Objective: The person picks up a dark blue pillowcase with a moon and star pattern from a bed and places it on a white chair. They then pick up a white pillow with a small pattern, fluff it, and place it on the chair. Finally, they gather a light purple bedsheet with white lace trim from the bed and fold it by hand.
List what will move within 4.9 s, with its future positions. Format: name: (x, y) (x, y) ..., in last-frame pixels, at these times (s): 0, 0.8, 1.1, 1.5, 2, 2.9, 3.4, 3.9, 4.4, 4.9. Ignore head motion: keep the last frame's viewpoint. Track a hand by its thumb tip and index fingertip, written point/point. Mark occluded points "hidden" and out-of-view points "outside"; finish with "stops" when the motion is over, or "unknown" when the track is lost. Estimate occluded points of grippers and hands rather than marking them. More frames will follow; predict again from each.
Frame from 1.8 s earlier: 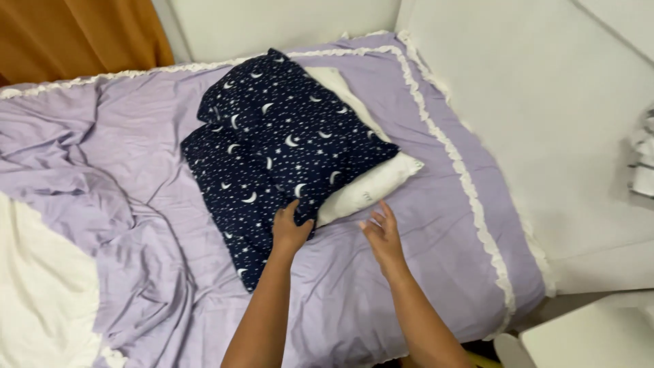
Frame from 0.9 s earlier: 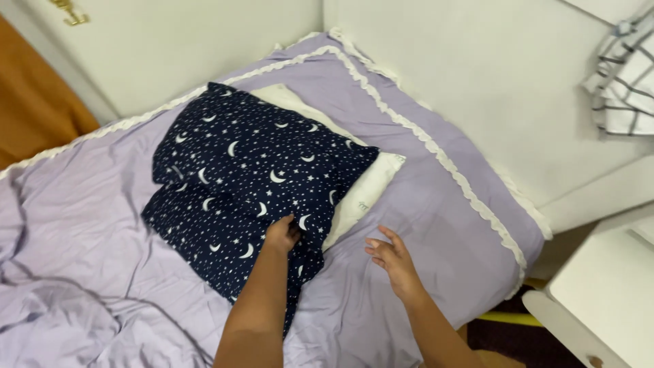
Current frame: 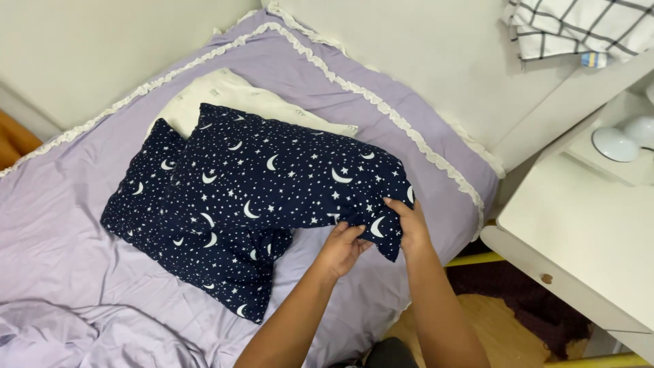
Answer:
navy moon and star pillow: (291, 174) (471, 233) (621, 301) outside outside (650, 286) (629, 283) outside outside outside
left hand: (362, 226)/(365, 216) (345, 227)/(364, 216) (451, 242)/(478, 232) (613, 259)/(640, 251) (591, 270)/(604, 256) (542, 218)/(502, 194) (584, 211)/(569, 205) outside/(607, 183) outside outside
right hand: (385, 198)/(388, 185) (611, 262)/(640, 242) outside outside outside outside outside outside outside outside

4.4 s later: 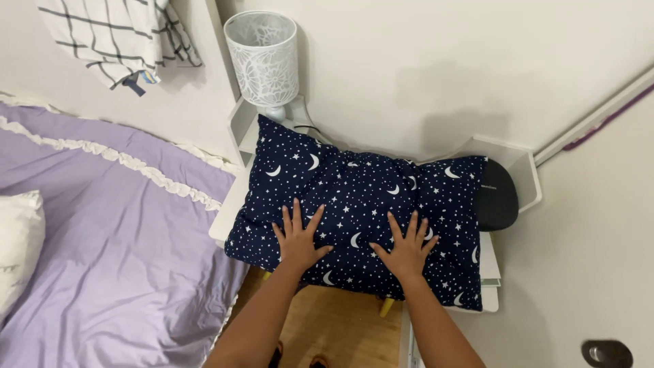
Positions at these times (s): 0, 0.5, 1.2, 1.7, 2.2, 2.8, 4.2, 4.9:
navy moon and star pillow: (360, 218) (351, 202) stops
left hand: (333, 252)/(323, 206) (269, 270)/(237, 227) outside/(45, 345) outside outside outside outside outside
right hand: (370, 246)/(390, 214) (292, 253)/(314, 211) (102, 346)/(96, 292) outside outside outside outside outside

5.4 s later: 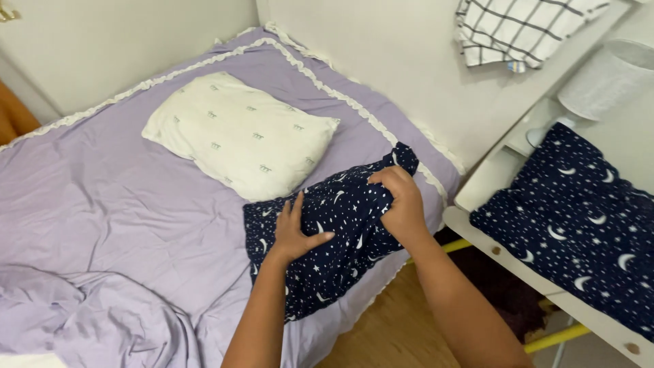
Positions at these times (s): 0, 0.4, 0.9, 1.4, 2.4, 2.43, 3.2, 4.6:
navy moon and star pillow: (332, 235) (358, 273) (404, 273) (459, 297) (573, 296) (579, 301) outside outside
left hand: (331, 238)/(299, 193) (359, 237)/(351, 238) (384, 232)/(392, 225) (466, 264)/(479, 244) (415, 266)/(388, 262) (414, 263)/(389, 260) (491, 229)/(488, 220) (608, 145)/(580, 130)
right hand: (378, 198)/(373, 184) (393, 239)/(392, 228) (476, 253)/(472, 239) (526, 247)/(556, 229) outside outside outside outside

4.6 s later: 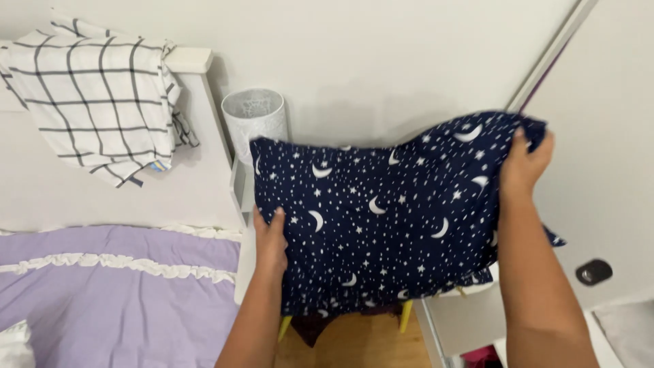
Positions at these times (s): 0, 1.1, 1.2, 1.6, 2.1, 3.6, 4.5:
navy moon and star pillow: (388, 220) (385, 219) (385, 218) (383, 219) (377, 214) (407, 194) (407, 194)
left hand: (280, 210)/(261, 199) (367, 195)/(340, 167) (367, 194)/(340, 166) (362, 200)/(338, 168) (298, 214)/(254, 197) (326, 237)/(305, 216) outside
right hand: (520, 129)/(532, 125) (382, 182)/(401, 162) (383, 182)/(401, 162) (431, 193)/(442, 161) (454, 190)/(467, 174) (368, 219)/(376, 184) outside

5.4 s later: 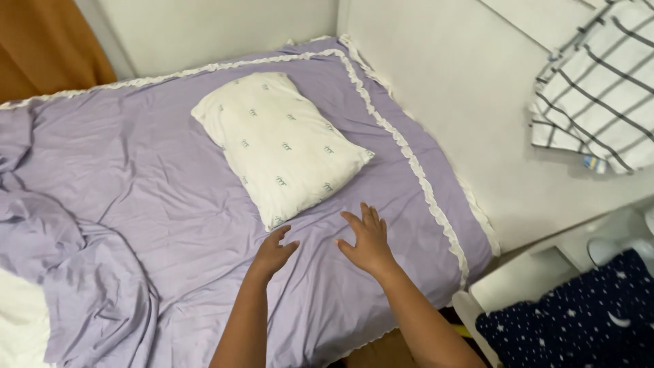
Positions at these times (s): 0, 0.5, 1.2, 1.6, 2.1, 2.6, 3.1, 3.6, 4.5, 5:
white pillow with small pattern: (281, 143) (281, 143) (281, 143) (291, 155) (285, 147) (295, 169) (316, 207) (326, 248) (344, 262) (330, 252)
left hand: (296, 243)/(288, 227) (284, 242)/(270, 228) (284, 209)/(275, 199) (295, 204)/(266, 196) (286, 189)/(285, 192) (301, 191)/(306, 195) (342, 241)/(348, 246) (321, 296)/(337, 308) (239, 257)/(219, 260) (269, 224)/(263, 213)
right hand: (336, 243)/(343, 213) (303, 219)/(315, 194) (280, 170)/(277, 161) (278, 177)/(287, 161) (292, 185)/(305, 169) (311, 190)/(340, 183) (373, 238)/(409, 243) (373, 306)/(396, 271) (392, 337)/(399, 294) (342, 270)/(346, 233)

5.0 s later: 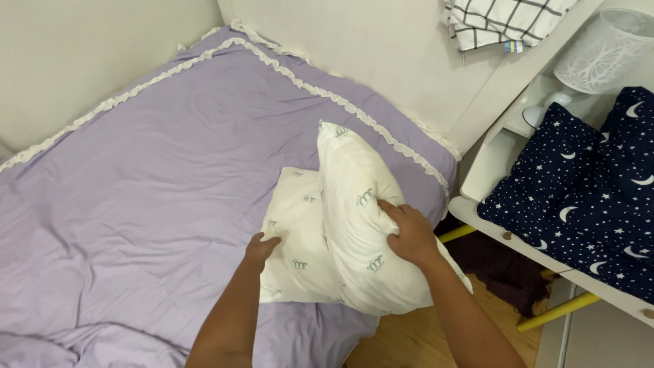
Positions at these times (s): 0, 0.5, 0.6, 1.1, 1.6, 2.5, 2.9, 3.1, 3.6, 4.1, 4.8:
white pillow with small pattern: (342, 235) (331, 211) (332, 210) (337, 211) (386, 220) outside outside outside outside outside outside
left hand: (279, 238)/(263, 232) (283, 238)/(261, 241) (284, 238)/(259, 240) (297, 240)/(290, 238) (320, 228)/(309, 216) (614, 207)/(596, 173) outside outside (639, 109)/(612, 100) outside outside/(604, 66)
right hand: (394, 235)/(379, 203) (342, 232)/(363, 188) (343, 233)/(363, 188) (362, 236)/(371, 202) (421, 250)/(431, 226) outside outside outside outside outside outside

